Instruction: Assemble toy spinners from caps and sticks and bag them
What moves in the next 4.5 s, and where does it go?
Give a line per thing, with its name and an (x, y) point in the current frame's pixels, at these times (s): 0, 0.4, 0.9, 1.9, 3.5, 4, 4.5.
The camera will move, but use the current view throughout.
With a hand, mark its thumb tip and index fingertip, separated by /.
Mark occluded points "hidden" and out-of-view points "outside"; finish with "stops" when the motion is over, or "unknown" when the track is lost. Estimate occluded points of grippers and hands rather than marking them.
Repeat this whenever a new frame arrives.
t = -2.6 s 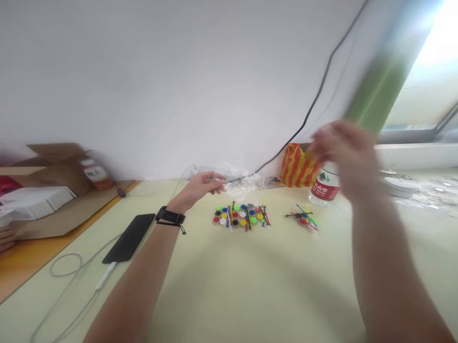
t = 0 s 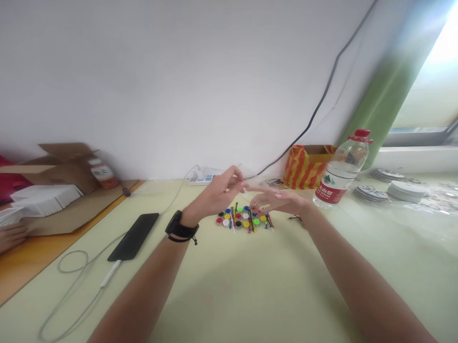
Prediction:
clear plastic bag: (254, 193) (248, 185) (247, 186) (264, 218) (248, 219) (244, 213) (246, 213)
left hand: (246, 183)/(242, 185) (238, 176)/(234, 178) (233, 172)/(227, 175) (251, 218)/(245, 217) (261, 217)/(270, 204) (249, 218)/(255, 207) (247, 218)/(249, 207)
right hand: (273, 196)/(249, 191) (276, 198)/(256, 193) (261, 206)/(261, 207) (267, 178)/(253, 177) (271, 211)/(250, 212) (292, 190)/(292, 191) (304, 212)/(302, 210)

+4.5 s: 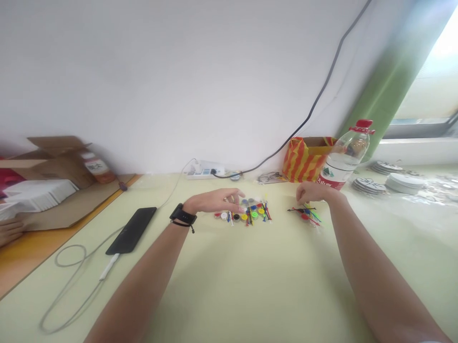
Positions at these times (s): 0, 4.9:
black toy spinner: (300, 210) (246, 196)
left hand: (244, 211)/(246, 200) (244, 198)/(255, 196)
right hand: (301, 205)/(300, 203) (260, 184)/(255, 183)

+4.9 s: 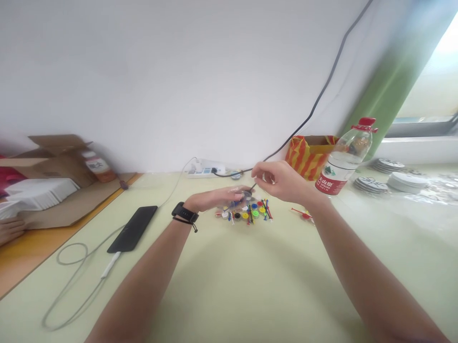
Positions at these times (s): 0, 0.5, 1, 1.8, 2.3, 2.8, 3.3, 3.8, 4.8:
clear plastic bag: (240, 202) hidden hidden (258, 216) (246, 222) stops
white toy spinner: hidden hidden hidden hidden hidden hidden (285, 180) (269, 199) (256, 212)
red toy spinner: (305, 216) (305, 216) (305, 216) (305, 216) (305, 208) (300, 188) (299, 171) (284, 185) (257, 201)
yellow toy spinner: hidden hidden (310, 208) (310, 208) (302, 199) (291, 188) (279, 175) (259, 198) (247, 213)
black toy spinner: (248, 194) (244, 197) hidden hidden (237, 227) (237, 233) (238, 233) (237, 232) (235, 230)
blue toy spinner: hidden hidden hidden (245, 213) (242, 226) (243, 231) (244, 231) (243, 229) (241, 226)
right hand: (262, 183)/(256, 182) (253, 187)/(253, 186) (264, 190)/(261, 192) (302, 209)/(300, 204) (304, 210)/(304, 209) (297, 186)/(299, 186) (296, 166)/(296, 163) (277, 178)/(272, 174) (251, 200)/(251, 200)

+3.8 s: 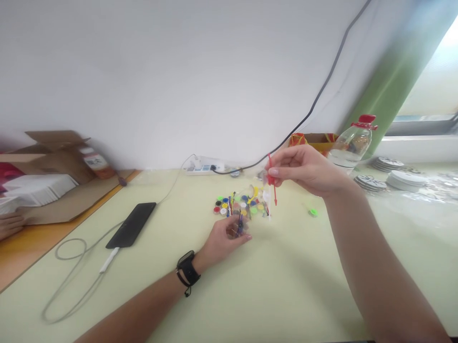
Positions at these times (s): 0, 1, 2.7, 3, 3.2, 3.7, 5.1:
white toy spinner: (266, 196) (253, 210) (263, 241) (263, 241) (263, 241) (263, 241) (255, 188)
red toy spinner: (272, 178) (250, 196) (252, 199) (247, 211) (245, 215) hidden hidden
yellow toy spinner: (255, 194) (244, 210) (247, 223) (248, 225) (248, 224) (247, 225) (247, 228)
right hand: (272, 175)/(269, 171) (248, 197)/(247, 198) (252, 194)/(250, 196) unknown

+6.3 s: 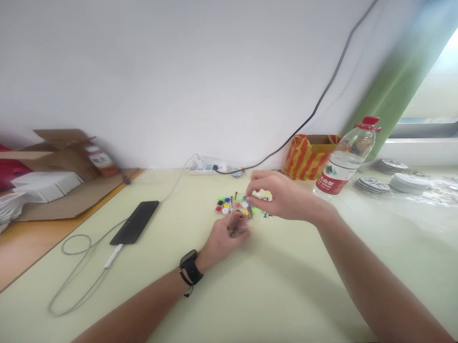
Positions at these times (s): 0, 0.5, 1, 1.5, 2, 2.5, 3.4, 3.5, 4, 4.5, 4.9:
clear plastic bag: (240, 224) (246, 226) (245, 225) (244, 224) (241, 224) (247, 234) (253, 245) (254, 248) (250, 246) (251, 250) (252, 255)
green toy spinner: hidden (315, 214) (296, 175) (249, 194) (237, 221) (241, 238) (245, 239) (247, 241) (244, 240) (243, 246) (243, 255)
white toy spinner: (245, 207) hidden hidden hidden hidden (257, 238) (264, 248) (265, 249) (258, 253) (262, 249) (262, 253)
yellow toy spinner: hidden (252, 227) (250, 226) (251, 227) (252, 232) (253, 238) (259, 253) (260, 256) (252, 257) (258, 257) (259, 262)
black toy spinner: hidden (239, 225) (237, 225) (238, 225) hidden hidden (243, 253) (245, 255) (239, 254) (242, 259) (245, 270)
blue toy spinner: hidden hidden hidden hidden hidden hidden (249, 255) (251, 257) (242, 256) (247, 260) (250, 268)
left hand: (250, 232)/(247, 221) (254, 233)/(248, 224) (254, 236)/(246, 219) (254, 237)/(248, 221) (252, 230)/(249, 226) (248, 220)/(249, 214) (249, 225)/(249, 225) (249, 225)/(250, 227) (246, 221)/(247, 222) (250, 228)/(248, 229) (252, 234)/(248, 236)
right hand: (254, 198)/(255, 203) (313, 207)/(314, 204) (303, 167)/(304, 169) (255, 187)/(253, 190) (244, 192)/(250, 203) (258, 187)/(258, 181) (252, 222)/(256, 216) (250, 225)/(255, 216) (252, 224)/(255, 217) (253, 219)/(256, 214) (250, 224)/(254, 219)

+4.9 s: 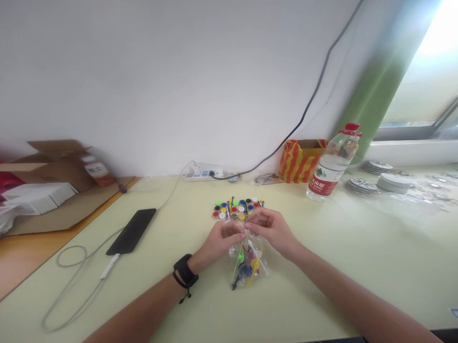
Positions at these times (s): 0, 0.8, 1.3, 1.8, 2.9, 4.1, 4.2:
clear plastic bag: (248, 257) (251, 250) (251, 249) (248, 250) (243, 244) (246, 249) (246, 250)
green toy spinner: (240, 258) (241, 250) (241, 250) (237, 250) (233, 248) (235, 253) (235, 253)
white toy spinner: (258, 255) (259, 247) (259, 246) (257, 246) (252, 242) (256, 248) (256, 248)
red toy spinner: (249, 255) (250, 250) (250, 249) (247, 250) (242, 244) (246, 251) (246, 252)
yellow toy spinner: (255, 264) (257, 257) (258, 256) (255, 256) (250, 249) (253, 258) (253, 258)
black toy spinner: (242, 272) (243, 262) (244, 262) (241, 261) (237, 255) (239, 263) (239, 264)
blue toy spinner: (247, 271) (247, 263) (248, 262) (246, 261) (241, 255) (243, 262) (243, 262)
left hand: (248, 237)/(245, 240) (241, 232)/(240, 233) (243, 232)/(241, 231) (241, 231)/(241, 224) (235, 219)/(234, 210) (239, 224)/(239, 223) (240, 225)/(239, 223)
right hand: (245, 227)/(249, 223) (251, 220)/(256, 215) (252, 219)/(256, 215) (250, 222)/(253, 216) (254, 218)/(253, 211) (249, 221)/(250, 225) (249, 221)/(250, 225)

